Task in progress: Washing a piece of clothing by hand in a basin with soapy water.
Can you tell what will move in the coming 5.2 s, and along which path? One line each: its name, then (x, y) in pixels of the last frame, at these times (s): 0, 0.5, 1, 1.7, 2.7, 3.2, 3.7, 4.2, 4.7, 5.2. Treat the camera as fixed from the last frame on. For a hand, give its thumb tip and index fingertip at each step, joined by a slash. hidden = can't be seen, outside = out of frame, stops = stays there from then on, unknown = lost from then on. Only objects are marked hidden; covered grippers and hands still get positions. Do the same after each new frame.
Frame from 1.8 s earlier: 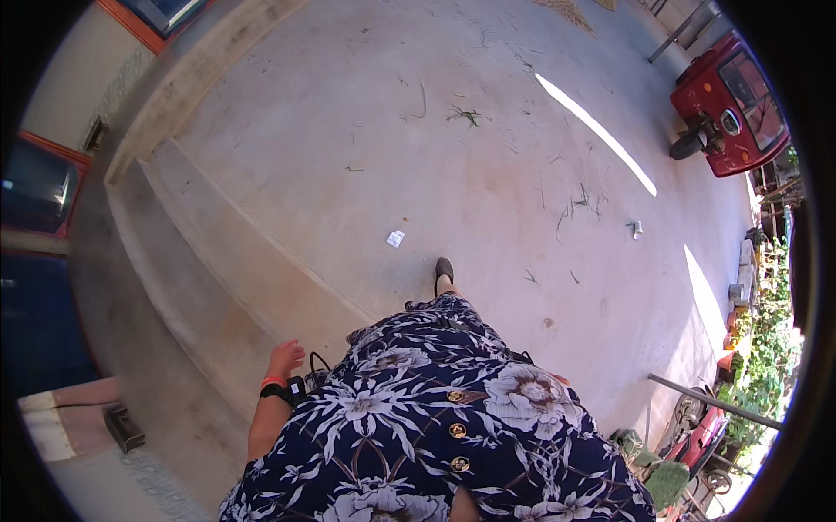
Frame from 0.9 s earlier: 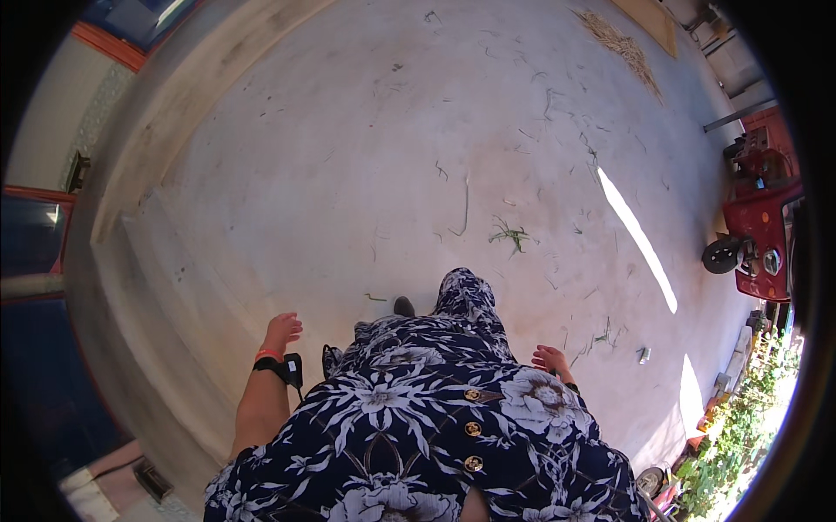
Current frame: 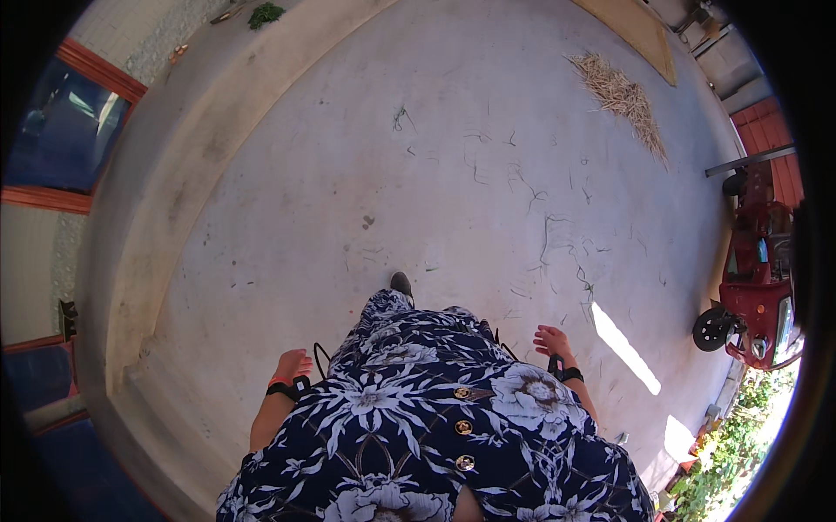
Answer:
left hand: (304, 345)/(308, 347) (342, 142)/(342, 146) (345, 111)/(346, 119) unknown
right hand: (541, 328)/(539, 324) (551, 261)/(546, 262) (557, 114)/(555, 118) (554, 51)/(553, 57) (568, 25)/(565, 28) outside outside outside outside outside

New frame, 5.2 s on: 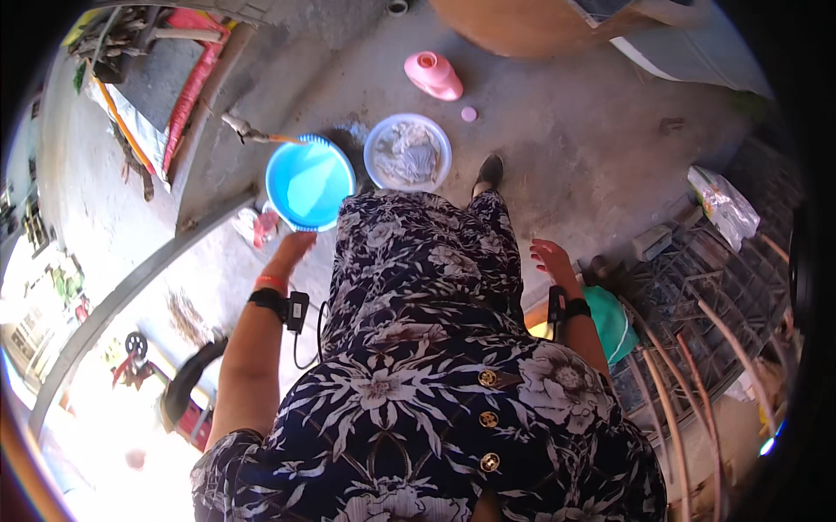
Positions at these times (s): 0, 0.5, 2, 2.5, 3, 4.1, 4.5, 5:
left hand: (309, 224)/(310, 227) (372, 300)/(379, 307) (341, 221)/(345, 222) (343, 224)/(342, 223) (331, 188)/(328, 187) (414, 197)/(413, 192) (370, 158)/(366, 148) (368, 151)/(370, 144)
right hand: (537, 244)/(533, 237) (526, 301)/(524, 301) unknown

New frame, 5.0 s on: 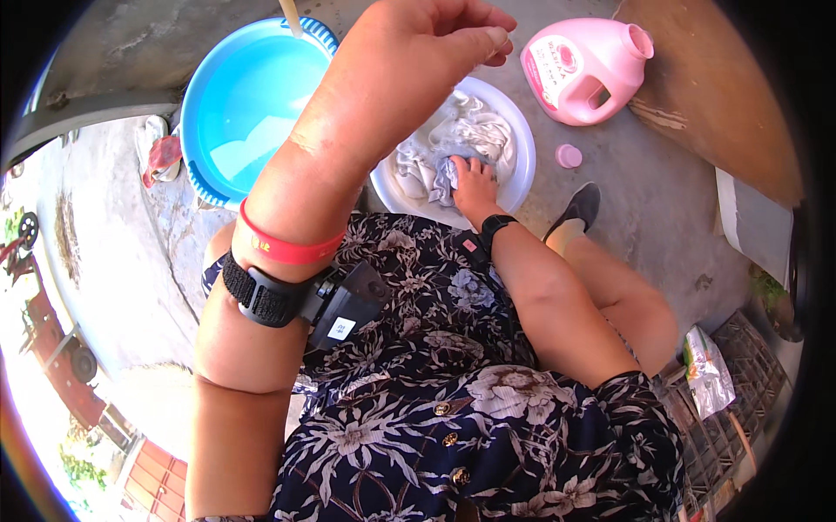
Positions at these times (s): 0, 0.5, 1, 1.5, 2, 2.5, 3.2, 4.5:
light gray-blue garment: (452, 175) (456, 170) (477, 172) (479, 178) (475, 170) (467, 177) (455, 145) (432, 162)
left hand: (506, 43)/(505, 37) (492, 101)/(490, 99) (440, 130)/(464, 142) (474, 165)/(479, 146) (478, 144)/(484, 140) (467, 139)/(479, 146) (410, 98)/(443, 92) (408, 118)/(436, 118)
right hand: (457, 187)/(454, 158) (482, 154)/(478, 141) (507, 156)/(505, 135) (480, 148)/(485, 122) (487, 135)/(481, 114) (477, 135)/(476, 128) (579, 94)/(572, 81) (488, 266)/(484, 254)

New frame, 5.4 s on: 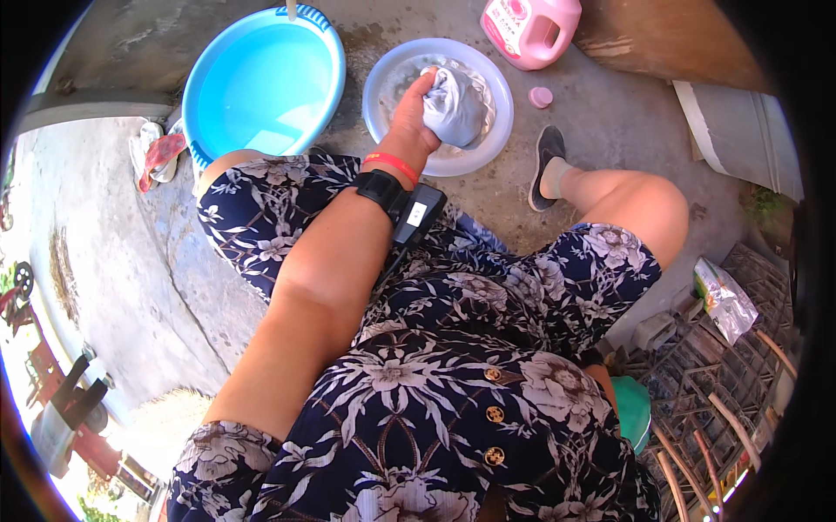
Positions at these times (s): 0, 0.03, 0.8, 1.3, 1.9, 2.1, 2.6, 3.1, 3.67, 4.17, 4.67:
light gray-blue garment: (453, 107) (456, 110) (439, 105) (452, 108) (456, 115) (452, 116) (441, 102) (467, 92) (472, 95) (466, 105) (461, 105)
left hand: (427, 69)/(448, 70) (427, 70)/(448, 71) (433, 68)/(452, 70) (432, 68)/(457, 70) (440, 71)/(461, 76) (439, 72)/(458, 77) (422, 57)/(447, 62) (429, 49)/(461, 53) (428, 55)/(454, 59) (448, 67)/(455, 68) (444, 70)/(448, 69)
right hand: (561, 195)/(561, 186) (559, 192)/(560, 183) (539, 163)/(540, 157) (535, 161)/(536, 154) (539, 161)/(539, 156) (537, 161)/(537, 156) (583, 243)/(581, 240) (470, 123)/(494, 58) (491, 67)/(474, 65) (454, 88)/(474, 78) (462, 65)/(464, 65)

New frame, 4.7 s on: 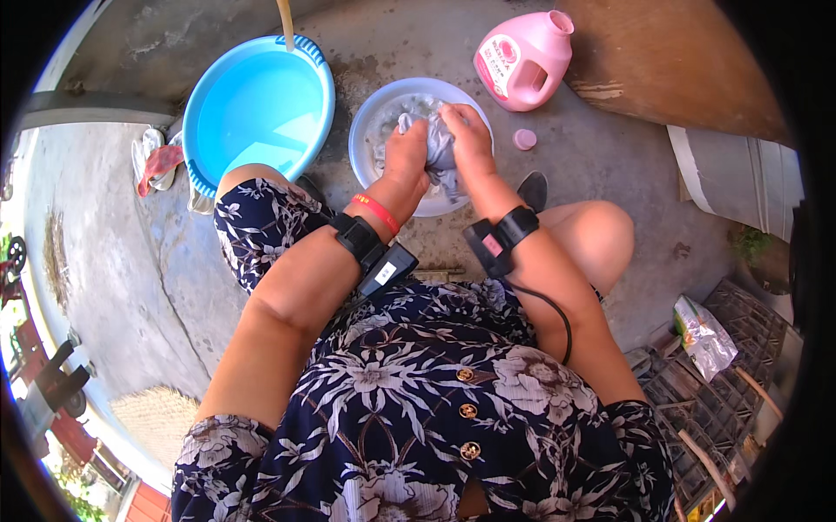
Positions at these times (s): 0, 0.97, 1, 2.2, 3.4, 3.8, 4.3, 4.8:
light gray-blue garment: (438, 146) (455, 101) (452, 98) (445, 124) (439, 139) (428, 134) (417, 135) (406, 137)
left hand: (423, 113)/(428, 111) (415, 109)/(454, 104) (413, 111)/(453, 105) (420, 90)/(437, 88) (430, 103)/(444, 103) (417, 90)/(425, 91) (416, 98)/(421, 97) (396, 99)/(409, 101)
right hand: (440, 109)/(444, 107) (508, 79)/(491, 61) (506, 79)/(491, 60) (485, 93)/(469, 84) (448, 102)/(444, 92) (443, 100)/(428, 96) (441, 108)/(432, 105) (393, 149)/(403, 127)

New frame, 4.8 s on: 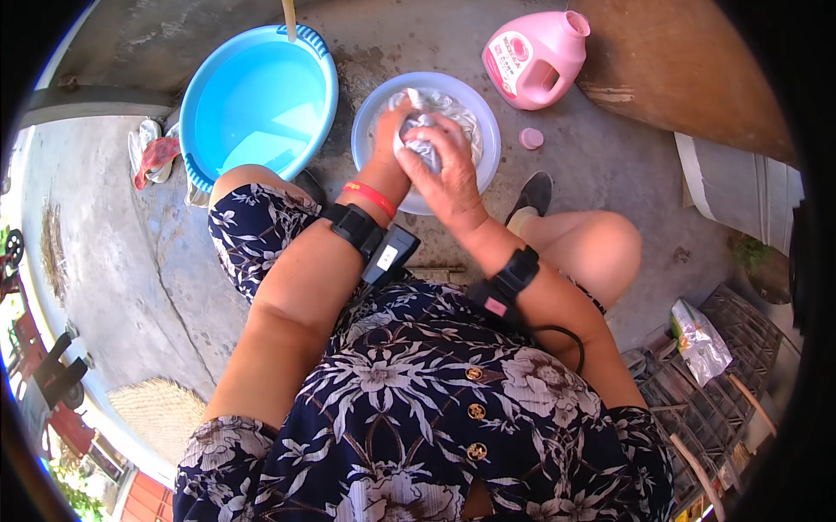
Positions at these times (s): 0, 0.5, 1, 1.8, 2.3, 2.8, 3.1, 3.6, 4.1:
light gray-blue garment: (419, 137) (443, 138) (455, 138) (458, 141) (435, 141) (432, 146) (422, 148) (433, 147) (452, 147)
left hand: (409, 96)/(423, 99) (424, 105)/(439, 106) (439, 105)/(453, 107) (439, 98)/(452, 102) (433, 98)/(448, 101) (434, 102)/(445, 101) (431, 107)/(444, 109) (421, 99)/(432, 107) (431, 104)/(449, 110)
right hand: (406, 151)/(417, 128) (431, 126)/(446, 119) (463, 99)/(458, 95) (455, 102)/(461, 104) (444, 117)/(454, 106) (413, 149)/(434, 134) (429, 130)/(438, 119) (417, 140)/(430, 120) (433, 130)/(445, 116)

